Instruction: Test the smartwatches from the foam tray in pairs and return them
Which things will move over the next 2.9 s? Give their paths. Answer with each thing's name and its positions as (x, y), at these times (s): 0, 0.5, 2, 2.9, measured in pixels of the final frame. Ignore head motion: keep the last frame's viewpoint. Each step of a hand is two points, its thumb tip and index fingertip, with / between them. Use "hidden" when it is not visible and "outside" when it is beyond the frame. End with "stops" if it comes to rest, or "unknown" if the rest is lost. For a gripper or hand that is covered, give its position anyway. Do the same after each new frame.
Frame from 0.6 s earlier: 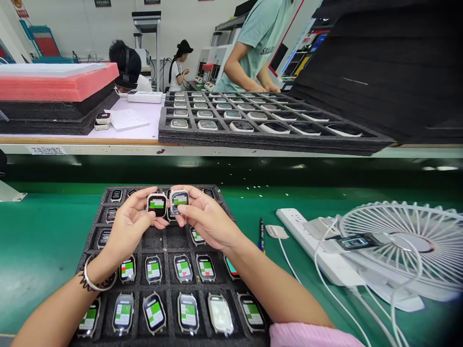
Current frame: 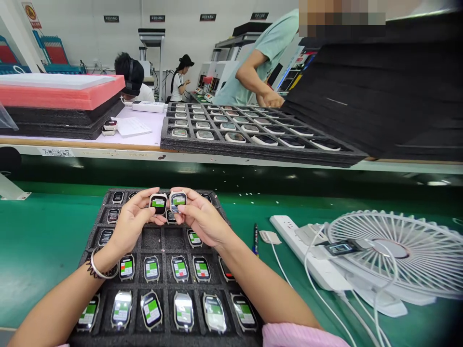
silver smartwatch: (158, 203) (155, 192) (152, 53) (154, 206)
silver smartwatch: (178, 201) (176, 192) (205, 46) (172, 205)
left hand: (159, 207)/(158, 191) (154, 191)/(155, 176) (182, 72)/(154, 4) (162, 211)/(155, 194)
right hand: (175, 208)/(172, 193) (180, 184)/(170, 177) (205, 73)/(196, 17) (173, 210)/(167, 195)

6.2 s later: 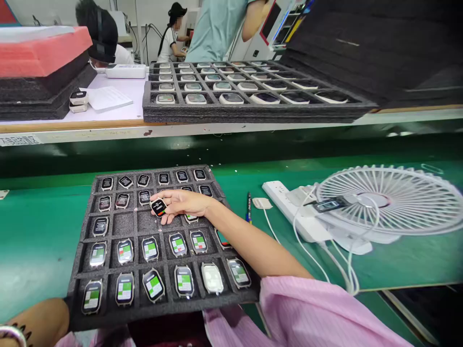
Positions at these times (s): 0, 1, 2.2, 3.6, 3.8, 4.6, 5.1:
silver smartwatch: hidden (82, 196) (124, 223) stops
silver smartwatch: (158, 206) (157, 204) hidden (149, 221) stops
silver smartwatch: (191, 217) (191, 217) (191, 217) (140, 203) (142, 202) (142, 203) (142, 199)
silver smartwatch: hidden hidden (211, 211) (160, 199) stops
right hand: (165, 213)/(151, 201) (162, 221)/(150, 197) (218, 215)/(210, 205) (155, 193)/(154, 192) (155, 199)/(155, 192) (158, 204)/(154, 193) (159, 206)/(155, 191)

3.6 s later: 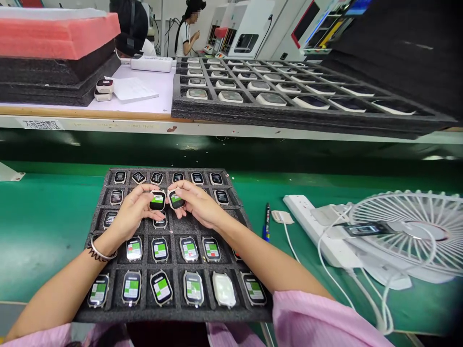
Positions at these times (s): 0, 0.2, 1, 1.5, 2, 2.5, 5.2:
silver smartwatch: (157, 200) (160, 200) (159, 201) (159, 197) (167, 210) (195, 254) hidden
silver smartwatch: (176, 199) (177, 198) (176, 199) (176, 197) (230, 255) (261, 279) hidden
left hand: (158, 194)/(156, 190) (159, 199)/(157, 190) (162, 201)/(158, 191) (163, 202)/(158, 186) unknown
right hand: (172, 191)/(170, 190) (172, 198)/(171, 190) (174, 204)/(170, 191) (175, 206)/(171, 189) (223, 301)/(217, 236) (262, 286)/(210, 204) unknown

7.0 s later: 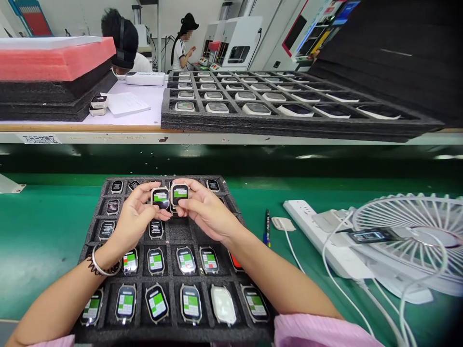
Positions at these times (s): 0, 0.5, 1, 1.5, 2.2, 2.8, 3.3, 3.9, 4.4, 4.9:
silver smartwatch: (161, 199) (161, 200) (158, 195) (133, 163) outside (133, 159) (152, 200) stops
left hand: (164, 205)/(158, 187) (162, 204)/(158, 189) (158, 200)/(156, 180) (137, 176)/(128, 145) outside (142, 173)/(131, 141) (157, 212)/(152, 188) stops

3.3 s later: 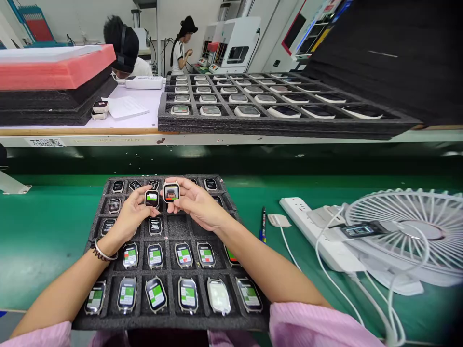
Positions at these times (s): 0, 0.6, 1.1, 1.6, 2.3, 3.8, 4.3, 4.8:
silver smartwatch: (171, 193) (171, 193) (173, 193) (172, 194) (172, 197) (176, 198) (193, 202) (210, 207)
left hand: (156, 209)/(151, 187) (156, 208)/(151, 188) (157, 209)/(152, 188) (155, 207)/(152, 188) (156, 204)/(152, 193) (148, 195)/(149, 188) unknown
right hand: (174, 205)/(166, 183) (172, 205)/(166, 183) (175, 203)/(168, 184) (172, 199)/(167, 185) (169, 201)/(166, 188) (180, 188)/(174, 187) unknown

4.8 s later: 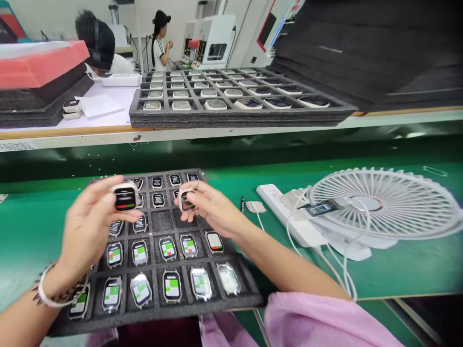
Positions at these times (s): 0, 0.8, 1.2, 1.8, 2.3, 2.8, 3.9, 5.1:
black foam tray of smartwatches: (152, 240) (152, 240) (153, 239) (147, 211) stops
silver smartwatch: (125, 198) (168, 218) (157, 196) (157, 196) (157, 196) hidden hidden hidden
silver smartwatch: (187, 200) (188, 214) (177, 195) (177, 195) (177, 195) (177, 195) hidden hidden
silver smartwatch: (189, 245) (189, 245) (189, 245) (189, 245) (180, 216) (148, 192) (136, 197) (136, 201)
silver smartwatch: (214, 241) (214, 241) (214, 241) (214, 241) (201, 213) (190, 196) (151, 193) (152, 195)
left hand: (124, 196)/(127, 184) (168, 227)/(169, 210) (103, 229)/(102, 208) (101, 205)/(92, 191) (182, 222)/(176, 214) (157, 204)/(150, 184) (141, 205)/(138, 186) (138, 200)/(139, 193)
right hand: (188, 194)/(185, 190) (188, 222)/(180, 206) (221, 224)/(214, 207) (212, 207)/(206, 198) (202, 221)/(196, 210) (186, 211)/(185, 190) (153, 203)/(149, 185) (150, 201)/(149, 189)

